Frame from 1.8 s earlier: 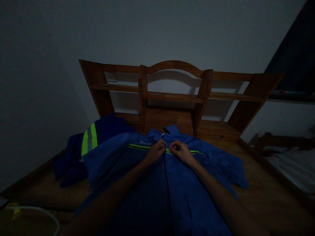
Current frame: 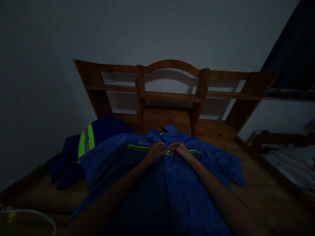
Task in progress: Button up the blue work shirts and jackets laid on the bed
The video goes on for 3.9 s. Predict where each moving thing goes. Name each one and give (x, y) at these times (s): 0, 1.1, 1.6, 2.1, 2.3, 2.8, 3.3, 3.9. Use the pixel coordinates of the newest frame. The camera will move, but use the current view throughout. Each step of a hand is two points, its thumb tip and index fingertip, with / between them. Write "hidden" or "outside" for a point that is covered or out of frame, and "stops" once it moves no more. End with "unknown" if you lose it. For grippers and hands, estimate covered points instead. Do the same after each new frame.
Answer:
blue short-sleeved work shirt with thin neon chest stripe: (166, 186) (165, 185) (164, 184) (169, 164) (168, 167) (169, 167) (168, 166) (168, 169)
left hand: (167, 150)/(166, 147) (151, 140)/(151, 136) (128, 127)/(125, 129) (138, 119)/(136, 114) (142, 131)/(140, 121) (163, 147)/(165, 145) stops
right hand: (168, 147)/(169, 149) (181, 141)/(181, 139) (207, 143)/(207, 143) (203, 123)/(205, 121) (196, 134)/(200, 129) (174, 148)/(171, 148) (173, 152)/(168, 149) (173, 152)/(168, 149)

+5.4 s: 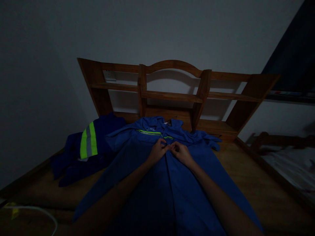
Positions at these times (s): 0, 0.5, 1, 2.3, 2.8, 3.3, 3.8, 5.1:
blue short-sleeved work shirt with thin neon chest stripe: (168, 168) (168, 168) (167, 169) (168, 169) (168, 169) (168, 169) (168, 170) (166, 188)
right hand: (171, 149)/(171, 148) (171, 151)/(169, 149) (170, 150)/(170, 147) (171, 148)/(171, 146) (171, 148)/(169, 145) (170, 151)/(167, 149) (170, 150)/(168, 143) (179, 185)/(170, 176)

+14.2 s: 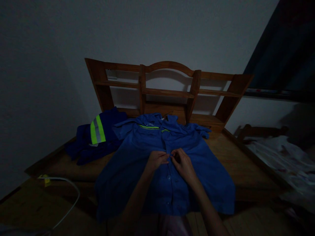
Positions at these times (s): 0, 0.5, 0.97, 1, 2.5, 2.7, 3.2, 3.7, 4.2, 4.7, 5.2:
left hand: (171, 155)/(170, 157) (170, 155)/(170, 159) (170, 155)/(169, 158) (170, 155)/(169, 158) (167, 186)/(170, 188) (168, 186)/(170, 190) (167, 185)/(168, 184) (167, 186)/(168, 184) (167, 185)/(168, 184) (168, 185)/(171, 183) (170, 186)/(173, 182)
right hand: (174, 157)/(172, 155) (174, 155)/(172, 155) (173, 156)/(172, 154) (173, 156)/(172, 154) (183, 201)/(177, 188) (183, 202)/(177, 188) (180, 198)/(175, 185) (181, 197)/(175, 187) (178, 198)/(174, 183) (178, 185)/(175, 184) (178, 187)/(174, 185)

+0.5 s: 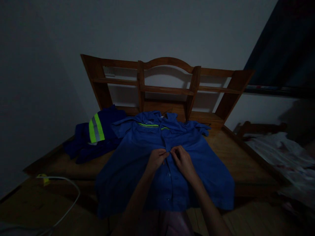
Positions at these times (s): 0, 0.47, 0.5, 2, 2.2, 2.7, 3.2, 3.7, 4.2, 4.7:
left hand: (170, 153)/(169, 156) (169, 152)/(169, 156) (169, 152)/(169, 156) (167, 183)/(169, 185) (167, 183)/(169, 187) (166, 182)/(167, 181) (167, 183)/(168, 181) (166, 182)/(168, 181) (168, 182)/(170, 180) (170, 183)/(173, 179)
right hand: (174, 152)/(172, 152) (173, 153)/(171, 151) (173, 153)/(171, 151) (183, 198)/(176, 185) (182, 198)/(176, 185) (179, 195)/(175, 182) (180, 194)/(175, 184) (177, 194)/(173, 181) (178, 182)/(174, 181) (177, 184)/(173, 182)

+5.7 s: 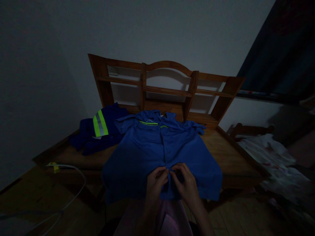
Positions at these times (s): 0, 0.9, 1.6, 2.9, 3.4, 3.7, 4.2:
left hand: (168, 170)/(167, 169) (169, 171)/(168, 170) (172, 171)/(171, 166) (130, 139)/(125, 141) (141, 130)/(132, 121) (161, 178)/(161, 177) (173, 168)/(174, 171)
right hand: (175, 172)/(173, 171) (174, 171)/(173, 172) (176, 167)/(175, 168) (206, 144)/(211, 147) (196, 135)/(203, 126) (179, 181)/(176, 166) (180, 169)/(177, 169)

